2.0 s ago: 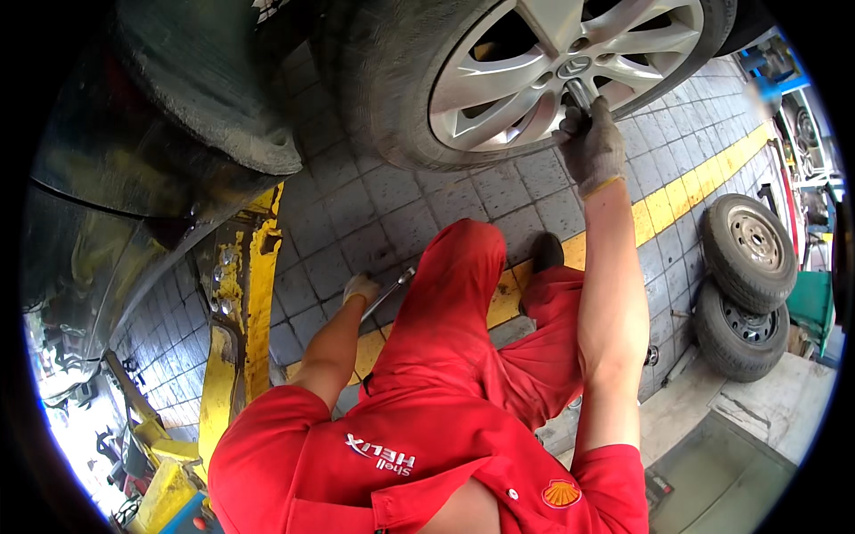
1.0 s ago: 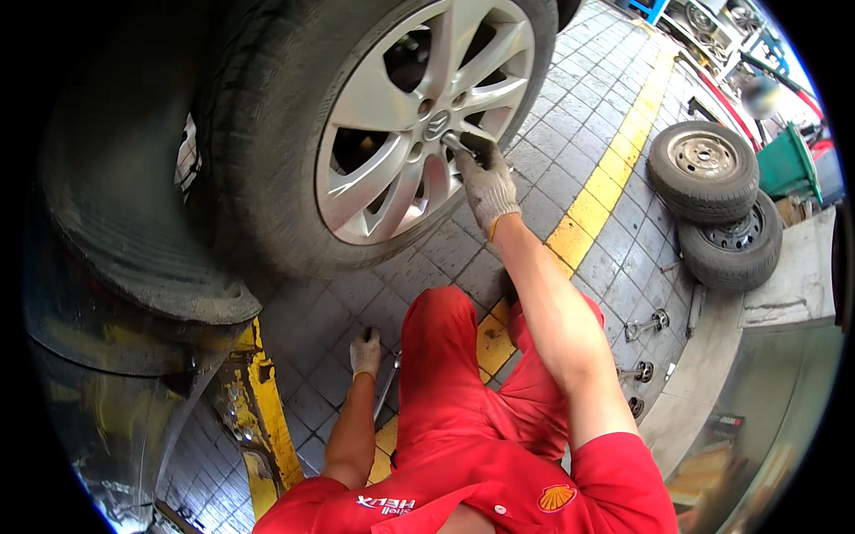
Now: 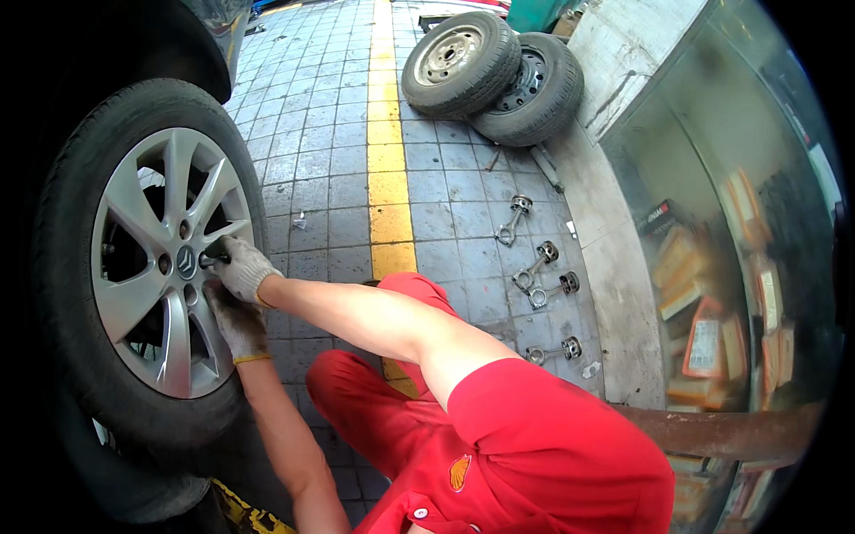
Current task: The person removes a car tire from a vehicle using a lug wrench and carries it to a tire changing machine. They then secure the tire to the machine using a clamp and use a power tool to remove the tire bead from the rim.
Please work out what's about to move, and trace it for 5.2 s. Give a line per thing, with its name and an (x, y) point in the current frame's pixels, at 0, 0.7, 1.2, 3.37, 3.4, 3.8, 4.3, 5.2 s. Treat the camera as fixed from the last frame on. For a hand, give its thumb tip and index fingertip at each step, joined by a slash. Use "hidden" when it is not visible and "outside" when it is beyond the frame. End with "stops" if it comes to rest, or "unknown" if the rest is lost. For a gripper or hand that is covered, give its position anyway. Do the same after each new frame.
chrome lug socket: (214, 260) (210, 262) (220, 257) (220, 257) (222, 256) (230, 248) (237, 225) (194, 222)
small metal lug bolt: hidden hidden hidden hidden hidden (216, 249) (215, 238) (355, 458)
left hand: (207, 286)/(223, 264) (205, 286)/(221, 263) (215, 282)/(229, 263) (214, 266)/(225, 243) (213, 266)/(224, 243) (219, 259)/(230, 239) (209, 260)/(216, 251) (355, 449)/(358, 457)
right hand: (217, 260)/(220, 249) (212, 267)/(214, 256) (228, 249)/(225, 252) (227, 252)/(232, 246) (227, 252)/(233, 245) (237, 249)/(240, 238) (245, 210)/(249, 220) (200, 217)/(193, 204)

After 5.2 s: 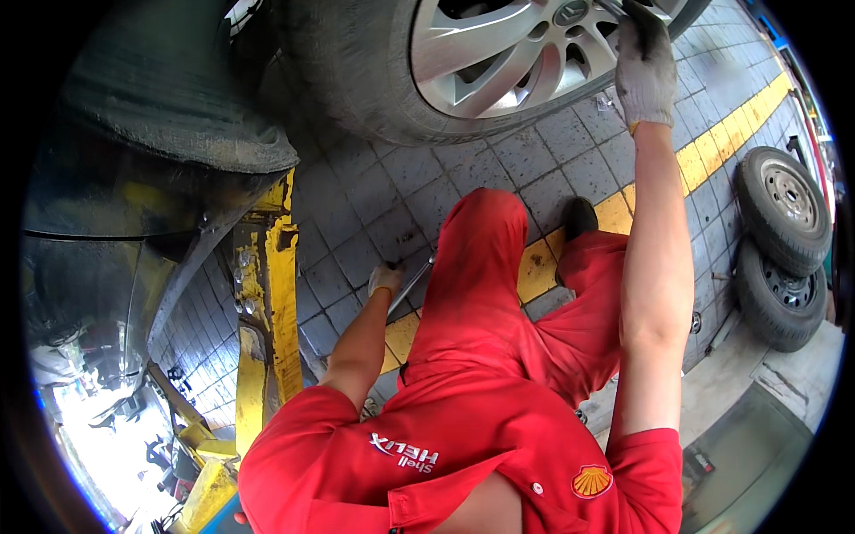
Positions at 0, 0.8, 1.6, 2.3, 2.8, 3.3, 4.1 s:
chrome lug socket: (611, 7) (598, 11) (600, 10) (610, 20) (615, 24) (618, 26) (604, 13)
left hand: (404, 262)/(395, 266) (413, 266)/(397, 263) (407, 262)/(395, 261) (414, 264)/(401, 266) (428, 258)/(417, 264) (420, 258)/(415, 258) (414, 265)/(402, 264)
right hand: (626, 15)/(627, 0) (611, 18)/(614, 39) (609, 25)/(610, 7) (606, 27)/(615, 41) (640, 36)/(631, 30) (638, 16)/(624, 14) (610, 36)/(615, 8)

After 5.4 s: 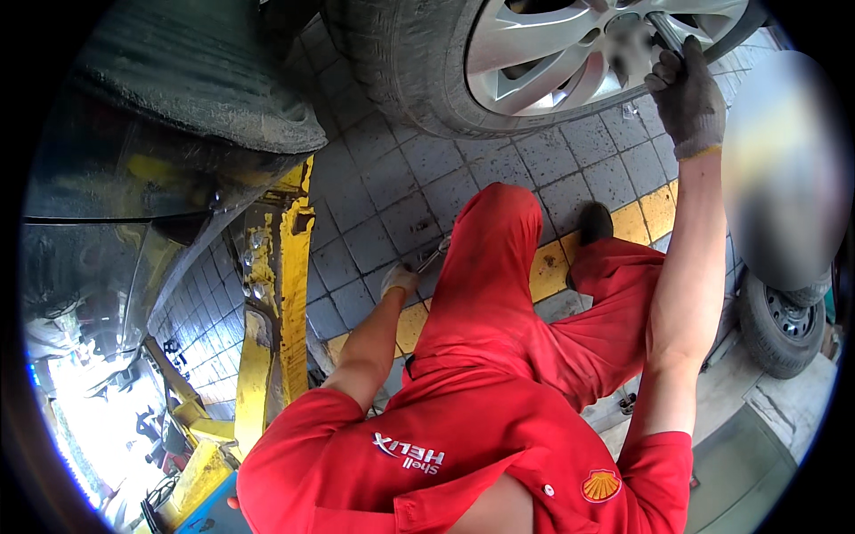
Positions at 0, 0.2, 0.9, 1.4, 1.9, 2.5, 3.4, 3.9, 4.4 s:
chrome lug socket: (664, 32) (664, 28) (670, 34) (675, 39) (660, 32) (661, 29) (645, 25) (655, 30) (656, 28)
left hand: (417, 269)/(410, 268) (415, 276)/(409, 272) (435, 257)/(425, 247) (411, 260)/(396, 244) (407, 261)/(392, 245) (412, 242)/(410, 231) (408, 248)/(403, 237) stops
right hand: (685, 41)/(662, 44) (677, 49)/(675, 27) (668, 38)/(678, 19) (668, 44)/(672, 31) (668, 46)/(676, 39) (675, 46)/(674, 43) (657, 30)/(640, 32) (664, 40)/(671, 36) (663, 42)/(660, 35)

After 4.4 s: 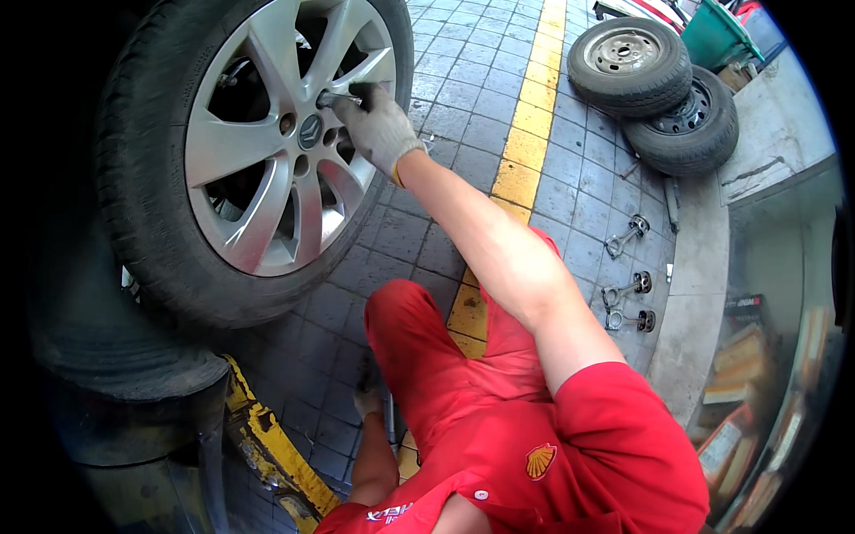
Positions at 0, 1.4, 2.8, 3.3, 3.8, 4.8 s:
chrome lug socket: (335, 100) (345, 107) (314, 119) (318, 113) (315, 116) (296, 124)
small metal lug bolt: hidden (324, 107) (378, 388) hidden hidden hidden
left hand: (370, 384)/(364, 377) (320, 120)/(347, 106) (382, 389)/(380, 388) (388, 377)/(382, 374) (392, 394)/(385, 391) (330, 255)/(349, 246)
right hand: (344, 106)/(346, 98) (367, 99)/(371, 99) (318, 127)/(310, 104) (324, 121)/(314, 102) (327, 116)/(319, 121) (323, 140)/(301, 117)

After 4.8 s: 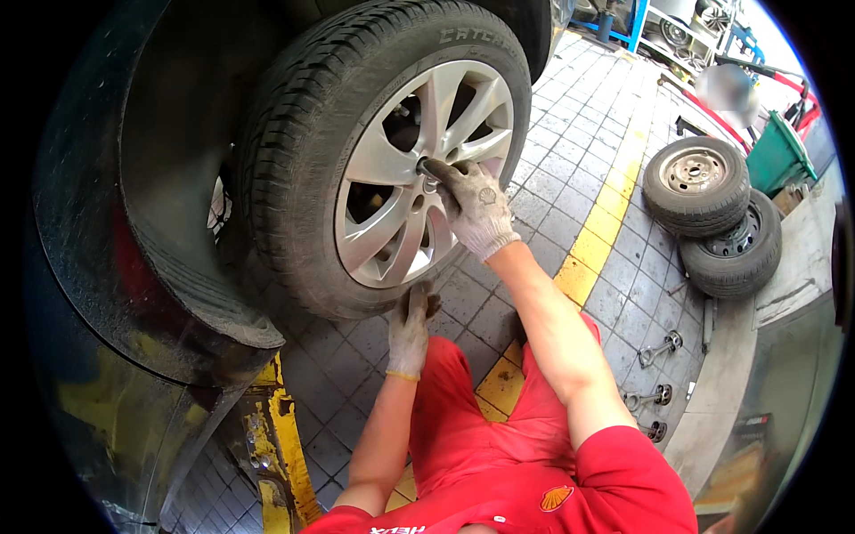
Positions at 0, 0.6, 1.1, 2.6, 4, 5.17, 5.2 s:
left hand: (413, 287)/(427, 286) (414, 173)/(440, 161) (408, 173)/(437, 165) (398, 172)/(425, 161) (409, 163)/(444, 159) (412, 162)/(442, 153) (412, 161)/(443, 151)
right hand: (445, 189)/(433, 163) (442, 181)/(438, 171) (435, 192)/(433, 175) (420, 188)/(423, 167) (433, 187)/(444, 183) (437, 188)/(445, 164) (435, 192)/(443, 162)

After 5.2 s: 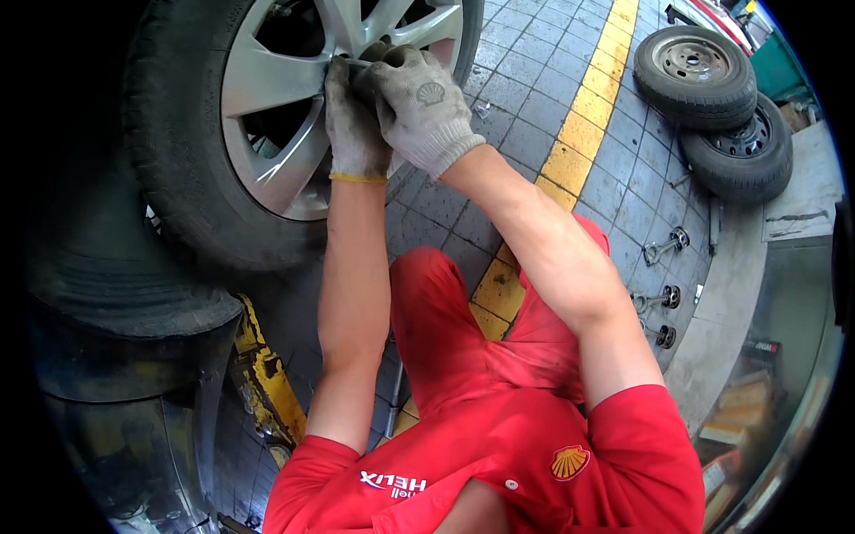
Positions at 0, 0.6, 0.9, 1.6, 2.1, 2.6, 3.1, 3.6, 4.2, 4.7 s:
small metal lug bolt: hidden (349, 63) (350, 64) (373, 276) (383, 320) hidden hidden hidden hidden hidden
left hand: (332, 64)/(373, 43) (334, 62)/(377, 45) (342, 64)/(380, 50) (386, 288)/(382, 278) (400, 339)/(386, 329) (386, 315)/(372, 309) (335, 117)/(296, 114) (300, 86)/(295, 101) (288, 113)/(297, 151) (169, 102)/(153, 129)
right hand: (363, 93)/(368, 55) (369, 86)/(378, 57) (376, 80)/(380, 68) (449, 70)/(452, 63) (428, 81)/(433, 76) (426, 76)/(428, 69) outside outside outside/(364, 48) outside/(407, 7)

